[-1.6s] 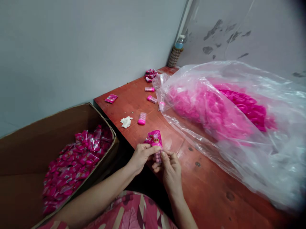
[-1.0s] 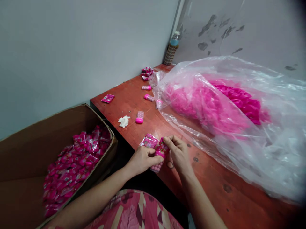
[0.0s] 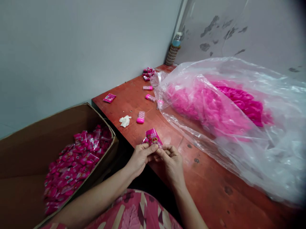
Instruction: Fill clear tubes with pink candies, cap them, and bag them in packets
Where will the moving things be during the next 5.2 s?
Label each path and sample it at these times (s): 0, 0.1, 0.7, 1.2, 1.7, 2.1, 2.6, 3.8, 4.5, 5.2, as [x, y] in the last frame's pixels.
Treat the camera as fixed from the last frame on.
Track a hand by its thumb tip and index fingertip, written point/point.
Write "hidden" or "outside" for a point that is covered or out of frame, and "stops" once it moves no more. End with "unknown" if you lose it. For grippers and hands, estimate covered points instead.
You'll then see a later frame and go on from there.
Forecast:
pink-capped candy tube: [141, 117] [141, 117] [141, 117] [141, 117] [141, 117] [147, 123] [150, 144] [151, 145] hidden hidden
pink printed packet: [150, 143] [150, 143] [150, 143] [150, 146] [132, 142] [127, 135] [141, 134] [148, 137] hidden hidden
left hand: [158, 146]/[160, 148] [150, 145]/[152, 146] [149, 148]/[152, 143] [150, 145]/[154, 145] [133, 139]/[135, 143] [127, 130]/[128, 132] [142, 132]/[143, 136] [152, 141]/[152, 146] [150, 148]/[150, 140] [148, 142]/[150, 146]
right hand: [158, 150]/[161, 149] [156, 150]/[159, 148] [164, 149]/[164, 153] [155, 144]/[157, 139] [145, 117]/[137, 113] [145, 126]/[147, 130] [148, 148]/[148, 150] [156, 151]/[155, 149] [159, 146]/[157, 150] [152, 140]/[155, 135]

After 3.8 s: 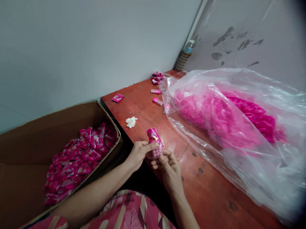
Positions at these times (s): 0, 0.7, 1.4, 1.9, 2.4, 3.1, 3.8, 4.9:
pink-capped candy tube: [158, 101] [158, 101] [158, 101] [157, 100] [156, 119] [154, 145] [153, 151] [154, 149]
pink printed packet: hidden [155, 147] [153, 146] [142, 142] [135, 129] [147, 135] [152, 137] [152, 141]
left hand: [158, 144]/[158, 150] [154, 151]/[156, 143] [154, 145]/[156, 150] [142, 139]/[143, 145] [134, 128]/[134, 129] [146, 133]/[147, 136] [155, 141]/[155, 147] [155, 148]/[155, 154]
right hand: [161, 155]/[160, 153] [164, 151]/[161, 155] [158, 143]/[161, 139] [155, 100]/[154, 100] [153, 117]/[153, 120] [152, 148]/[153, 148] [153, 148]/[152, 153] [157, 154]/[157, 153]

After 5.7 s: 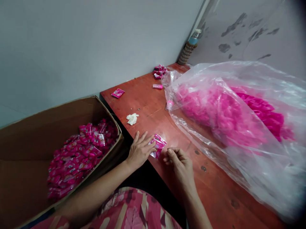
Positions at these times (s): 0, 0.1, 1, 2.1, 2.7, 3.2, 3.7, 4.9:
pink-capped candy tube: [158, 87] [158, 87] [158, 87] [158, 87] [158, 87] [151, 93] [158, 109] [162, 147]
pink printed packet: [157, 145] [157, 145] [154, 144] [161, 143] [145, 137] [138, 126] [136, 124] [161, 135]
left hand: [156, 150]/[158, 143] [155, 148]/[158, 144] [150, 139]/[153, 143] [155, 142]/[157, 137] [145, 134]/[143, 142] [136, 121]/[139, 127] [134, 122]/[134, 123] [162, 136]/[162, 140]
right hand: [170, 149]/[168, 154] [168, 149]/[167, 152] [159, 141]/[163, 138] [168, 137]/[169, 143] [152, 98]/[151, 98] [151, 97]/[148, 98] [157, 109]/[158, 111] [163, 150]/[159, 153]

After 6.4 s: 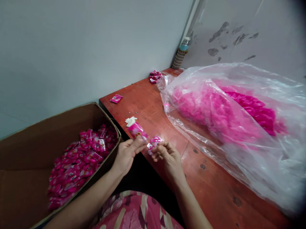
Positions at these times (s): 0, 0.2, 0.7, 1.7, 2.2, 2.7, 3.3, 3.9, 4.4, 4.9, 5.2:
pink-capped candy tube: [139, 132] [112, 131] hidden hidden hidden hidden hidden hidden hidden hidden hidden
pink-capped candy tube: [166, 107] [166, 107] [166, 107] [167, 104] [165, 111] [155, 142] [156, 144] [157, 145] [156, 143] stops
pink printed packet: [137, 130] [111, 133] hidden hidden hidden hidden hidden hidden hidden hidden hidden
pink printed packet: hidden [155, 146] [157, 146] [140, 138] [138, 129] [147, 132] [152, 133] [154, 135] [153, 134] stops
left hand: [140, 138]/[143, 140] [142, 141]/[141, 132] [157, 149]/[159, 143] [142, 135]/[140, 142] [136, 128]/[137, 130] [145, 130]/[147, 133] [152, 135]/[153, 139] [157, 139]/[156, 146] [156, 138]/[154, 144] [155, 138]/[153, 143] [155, 141]/[154, 147]
right hand: [159, 145]/[159, 145] [167, 144]/[167, 148] [165, 145]/[167, 143] [162, 107]/[169, 105] [160, 112]/[165, 116] [153, 144]/[153, 148] [153, 147]/[154, 150] [154, 145]/[154, 151] [156, 148]/[155, 147] [155, 150]/[155, 148] [155, 150]/[155, 150]

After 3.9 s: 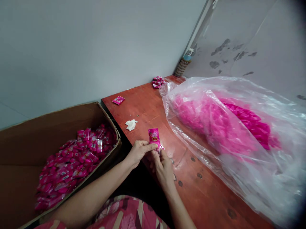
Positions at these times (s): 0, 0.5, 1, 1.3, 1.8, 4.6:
right hand: [153, 150]/[153, 155] [156, 153]/[155, 152] [155, 155]/[154, 153] [155, 155]/[154, 155] [154, 156]/[154, 156] [255, 198]/[259, 186]

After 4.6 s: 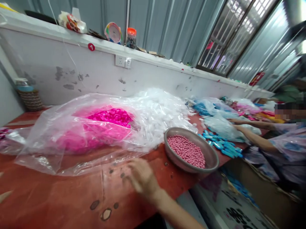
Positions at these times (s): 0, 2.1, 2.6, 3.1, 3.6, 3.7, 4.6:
metal bowl of pink candies: [190, 151] hidden [119, 187] stops
handful of empty clear tubes: hidden [172, 135] [168, 141] [176, 150] [189, 184] [190, 188] [203, 197]
right hand: [128, 176]/[125, 167] [171, 137]/[173, 133] [168, 143]/[170, 138] [177, 153]/[176, 150] [191, 186]/[185, 183] [190, 191]/[185, 187] [199, 193]/[198, 196]

